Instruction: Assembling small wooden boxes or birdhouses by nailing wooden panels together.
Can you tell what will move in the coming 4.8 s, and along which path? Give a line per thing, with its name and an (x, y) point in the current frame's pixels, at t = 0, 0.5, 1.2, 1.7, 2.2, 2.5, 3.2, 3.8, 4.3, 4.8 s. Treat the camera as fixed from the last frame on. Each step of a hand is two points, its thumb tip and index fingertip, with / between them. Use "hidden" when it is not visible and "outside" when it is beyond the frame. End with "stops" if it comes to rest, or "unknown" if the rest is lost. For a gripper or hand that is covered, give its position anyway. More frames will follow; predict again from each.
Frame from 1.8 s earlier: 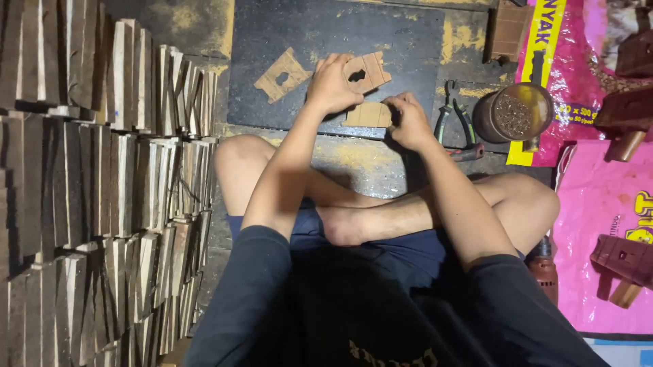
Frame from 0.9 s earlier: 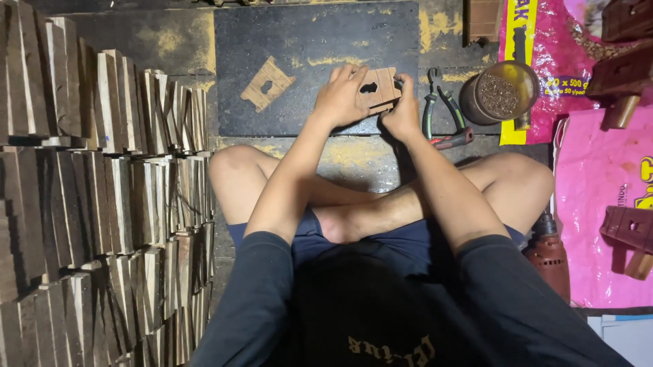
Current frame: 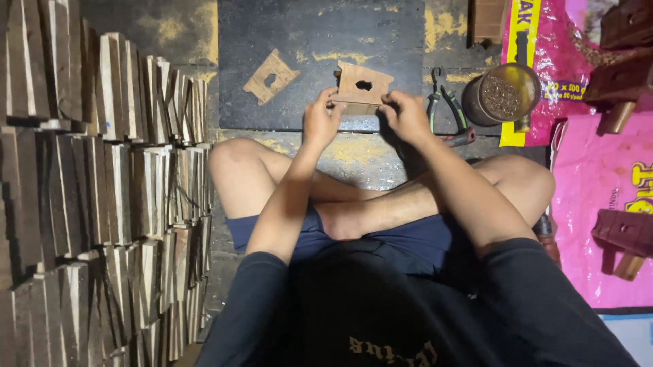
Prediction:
partly assembled wooden box: (360, 106) (357, 106) (357, 108) (358, 108) (357, 109) (358, 110) (372, 109) stops
left hand: (343, 109)/(336, 89) (336, 107)/(333, 95) (334, 106)/(329, 105) (336, 109)/(330, 111) (335, 109)/(328, 111) (337, 111)/(332, 99) (358, 109)/(359, 104) (366, 108)/(362, 106) stops
right hand: (382, 109)/(383, 104) (383, 110)/(383, 103) (381, 109)/(382, 99) (386, 110)/(386, 101) (385, 111)/(389, 107) (385, 110)/(389, 109) (469, 65)/(482, 60) (507, 101)/(516, 88) (511, 95)/(520, 84) unknown

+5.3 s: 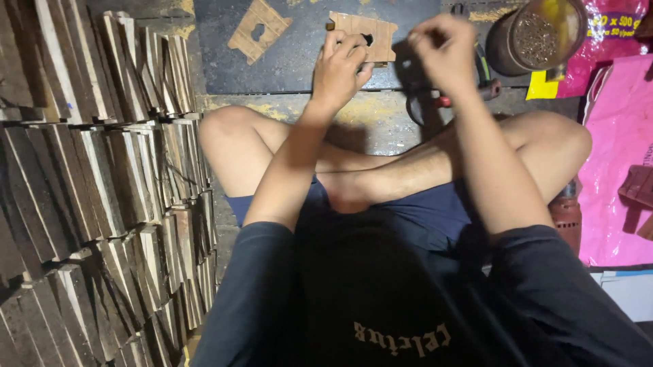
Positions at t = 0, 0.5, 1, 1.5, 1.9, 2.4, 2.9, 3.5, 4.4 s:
claw hammer with red and black handle: (443, 101) (443, 101) (443, 101) (443, 101) (443, 101) (439, 92) (408, 72) (414, 67) (403, 77)
right hand: (419, 38)/(418, 33) (387, 59)/(386, 56) (388, 60)/(384, 57) (380, 66)/(380, 63) (400, 67)/(396, 48) (455, 103)/(458, 86) (406, 97)/(414, 74) (406, 96)/(415, 73) (404, 102)/(412, 82)

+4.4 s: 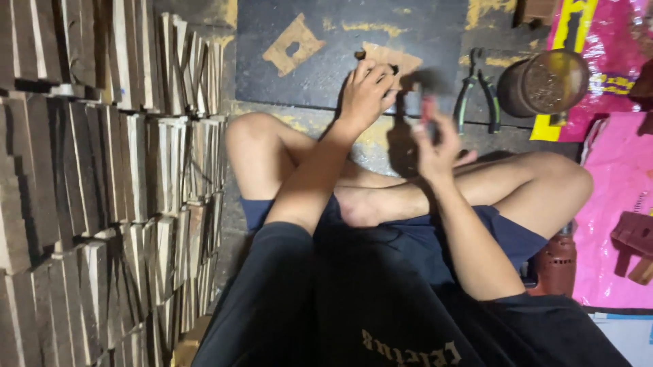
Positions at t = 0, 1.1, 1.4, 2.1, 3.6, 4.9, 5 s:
partly assembled wooden box: hidden (388, 86) (388, 91) (360, 70) stops
claw hammer with red and black handle: (428, 107) (466, 124) (465, 125) (465, 125) (465, 125) (465, 125) (465, 120)
left hand: (392, 90)/(391, 82) (366, 93)/(361, 73) (369, 94)/(364, 88) (369, 96)/(365, 88) (371, 96)/(364, 90) (375, 94)/(368, 88) (376, 95)/(369, 90)
right hand: (424, 130)/(434, 112) (460, 143)/(463, 118) (531, 93)/(541, 75) (560, 75)/(562, 69) (384, 89)/(387, 85) (397, 96)/(400, 80) (428, 101)/(435, 84)

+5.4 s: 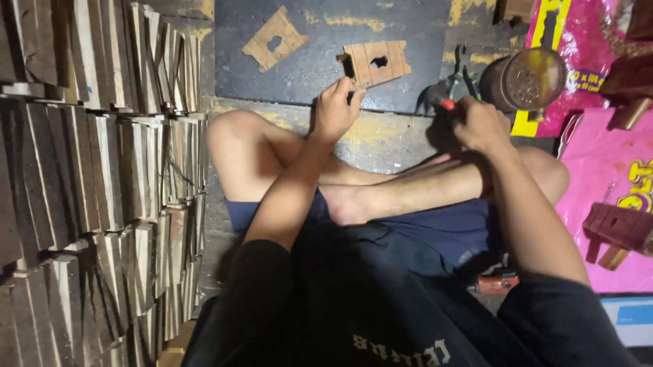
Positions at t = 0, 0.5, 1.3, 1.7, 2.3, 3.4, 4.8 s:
grooved wooden panel with cut-out hole: (377, 62) (382, 62) (376, 60) (381, 63) (387, 61) (384, 70) (388, 73)
partly assembled wooden box: (348, 66) (352, 69) (346, 67) (350, 68) (355, 62) (353, 84) (358, 76)
claw hammer with red and black handle: (449, 105) (400, 106) (417, 95) (396, 106) (411, 105) (419, 134) (419, 134)
left hand: (366, 93)/(355, 92) (370, 94)/(358, 95) (367, 92)/(355, 93) (368, 94)/(356, 95) (362, 92)/(354, 89) (361, 106)/(356, 78) (363, 97)/(360, 88)
right hand: (458, 127)/(460, 109) (397, 118)/(405, 102) (400, 116)/(408, 102) (393, 121)/(400, 107) (399, 126)/(407, 109) (518, 104)/(533, 92) (537, 82)/(535, 75)

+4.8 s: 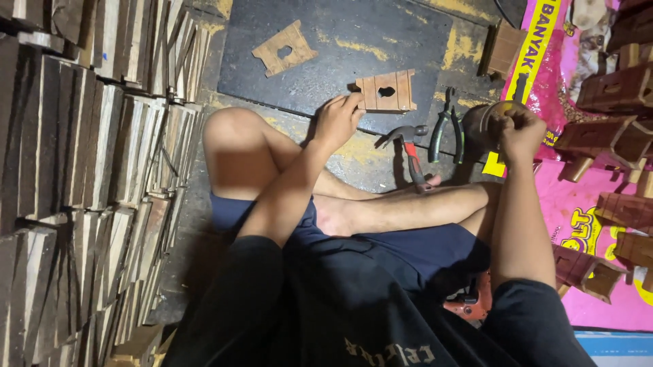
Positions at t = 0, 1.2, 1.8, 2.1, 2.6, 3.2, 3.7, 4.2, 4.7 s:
left hand: (360, 110)/(359, 101) (368, 118)/(363, 112) (366, 114)/(361, 105) (367, 115)/(360, 107) (367, 115)/(361, 106) (366, 117)/(360, 109) (361, 119)/(359, 110) (361, 120)/(362, 108) (371, 118)/(363, 108)
right hand: (507, 121)/(506, 114) (493, 130)/(498, 124) (515, 130)/(515, 120) (515, 125)/(515, 120) (505, 116)/(498, 104) (378, 109)/(376, 91) (374, 101)/(374, 98) (379, 112)/(377, 109) (407, 164)/(421, 145)

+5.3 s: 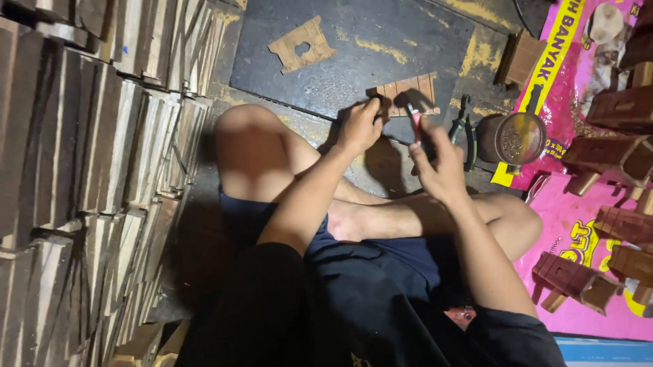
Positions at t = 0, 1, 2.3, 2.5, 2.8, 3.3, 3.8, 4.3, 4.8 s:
grooved wooden panel with cut-out hole: (407, 95) (402, 95) (401, 93) (411, 86) (410, 92) (441, 112) (444, 123) (424, 98) (385, 101)
partly assembled wooden box: (374, 95) (369, 94) (368, 95) (381, 94) (405, 92) (454, 88) (458, 93) (445, 103) (390, 100)
claw hammer with red and black handle: (416, 120) (416, 135) (426, 137) (434, 142) (443, 168) hidden hidden hidden (442, 171)
left hand: (381, 121)/(377, 116) (379, 122)/(375, 116) (379, 117)/(374, 111) (378, 117)/(373, 110) (401, 120)/(401, 77) (419, 129)/(442, 91) (422, 133)/(450, 96) (422, 139)/(400, 71) (314, 57)/(310, 5)
right hand: (415, 148)/(420, 123) (412, 156)/(418, 144) (416, 151)/(417, 141) (422, 160)/(420, 156) (445, 184)/(445, 172) (440, 144)/(469, 117) (431, 173)/(448, 146) (423, 137)/(441, 120) (397, 124)/(412, 105)

